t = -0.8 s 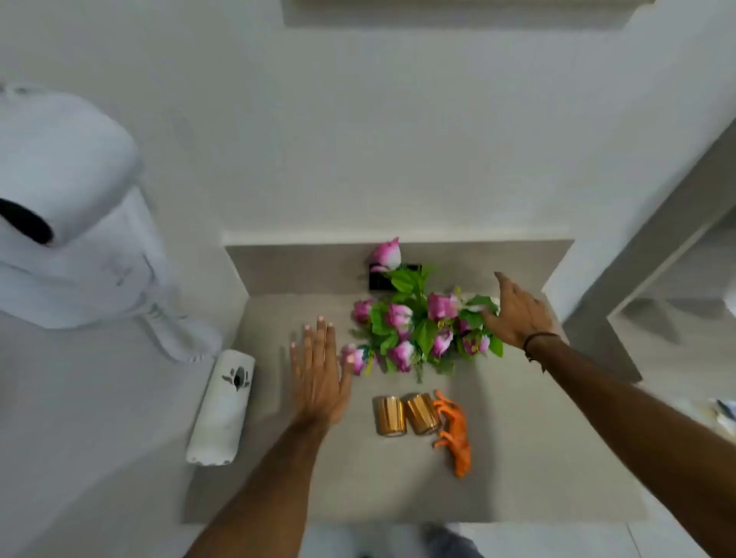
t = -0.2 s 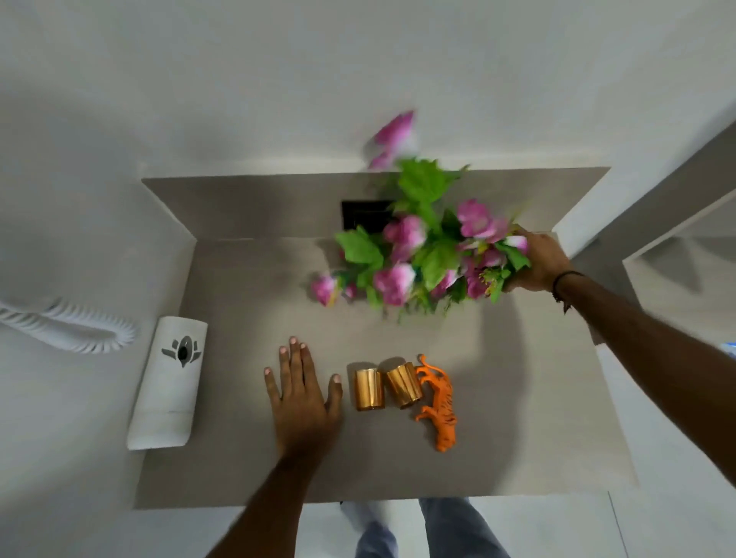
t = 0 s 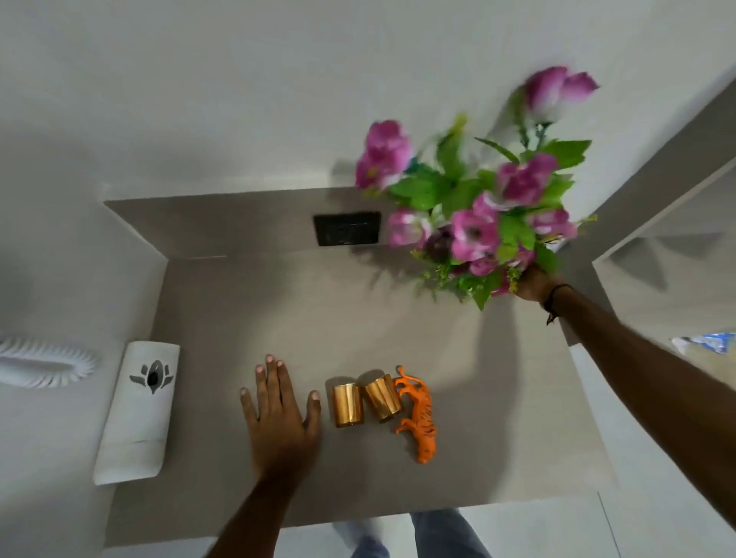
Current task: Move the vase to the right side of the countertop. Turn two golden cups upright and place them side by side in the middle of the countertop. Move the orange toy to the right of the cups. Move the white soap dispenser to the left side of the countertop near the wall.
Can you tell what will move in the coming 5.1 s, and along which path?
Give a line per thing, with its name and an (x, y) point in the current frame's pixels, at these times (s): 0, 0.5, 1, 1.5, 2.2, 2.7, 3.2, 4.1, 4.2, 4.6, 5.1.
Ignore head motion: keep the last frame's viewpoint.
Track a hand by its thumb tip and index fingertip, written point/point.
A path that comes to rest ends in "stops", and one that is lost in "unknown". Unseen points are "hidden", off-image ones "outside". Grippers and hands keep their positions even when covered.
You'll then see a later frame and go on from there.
vase of pink flowers: (489, 214) (523, 216) stops
golden candle cup: (347, 404) (347, 404) (350, 403) (312, 340) (317, 323) stops
golden candle cup: (383, 397) (383, 397) (381, 398) (375, 365) (368, 313) stops
orange toy tiger: (419, 415) (419, 415) (419, 415) (419, 415) (419, 415) (435, 376) (430, 303) stops
white dispenser with lotus logo: (138, 411) (138, 411) (138, 411) (138, 411) (138, 411) (138, 411) (138, 411) (177, 414) (186, 395) (199, 373) (192, 355)
left hand: (311, 394)/(278, 363) (313, 393)/(280, 366) (363, 394)/(337, 397) (331, 352)/(314, 350) (320, 394)/(289, 357) (316, 399)/(289, 362) (318, 398)/(289, 361) (201, 421)/(154, 425) (215, 409)/(166, 414) (244, 394)/(180, 393) (223, 390)/(182, 375)
right hand: (505, 292)/(506, 274) (499, 342)/(520, 312) (374, 398)/(391, 365) (351, 358)/(380, 347) (402, 365)/(427, 351) (420, 375)/(434, 372) (424, 319)/(449, 312) (373, 409)/(404, 365) (373, 408)/(404, 365) (372, 410)/(402, 367) (240, 366)/(223, 352)

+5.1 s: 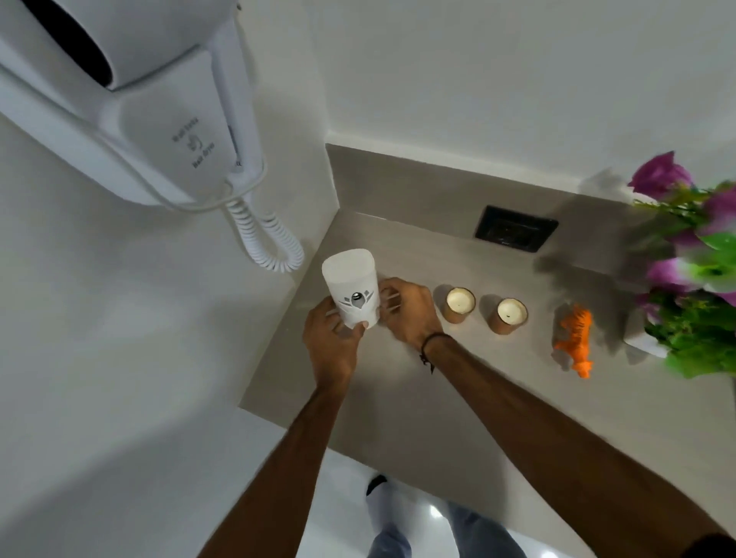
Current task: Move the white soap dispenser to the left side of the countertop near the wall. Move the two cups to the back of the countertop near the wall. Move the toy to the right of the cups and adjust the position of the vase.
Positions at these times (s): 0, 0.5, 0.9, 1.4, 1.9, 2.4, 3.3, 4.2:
vase of pink flowers: (693, 276) (693, 276) (693, 276) (693, 276) (693, 276) (693, 276) (693, 276) outside
golden candle cup: (459, 304) (459, 304) (459, 304) (456, 302) (477, 251) (478, 241) stops
golden candle cup: (508, 315) (508, 315) (508, 314) (508, 314) (534, 264) (536, 255) stops
orange toy tiger: (577, 341) (577, 341) (577, 341) (577, 341) (577, 341) (577, 341) (583, 290) (582, 298)
white dispenser with lotus logo: (353, 289) (339, 189) stops
left hand: (363, 328)/(338, 302) (354, 226)/(334, 218) (357, 244)/(334, 237) (446, 323)/(439, 293) (480, 264)/(464, 249) (480, 264)/(458, 238) (476, 342)/(455, 301) (478, 342)/(454, 302)
right hand: (387, 313)/(377, 296) (370, 217)/(362, 208) (387, 226)/(380, 216) (491, 325)/(531, 305) (517, 265)/(538, 263) (514, 257)/(543, 251) (584, 296)/(593, 294) (633, 334)/(664, 346)

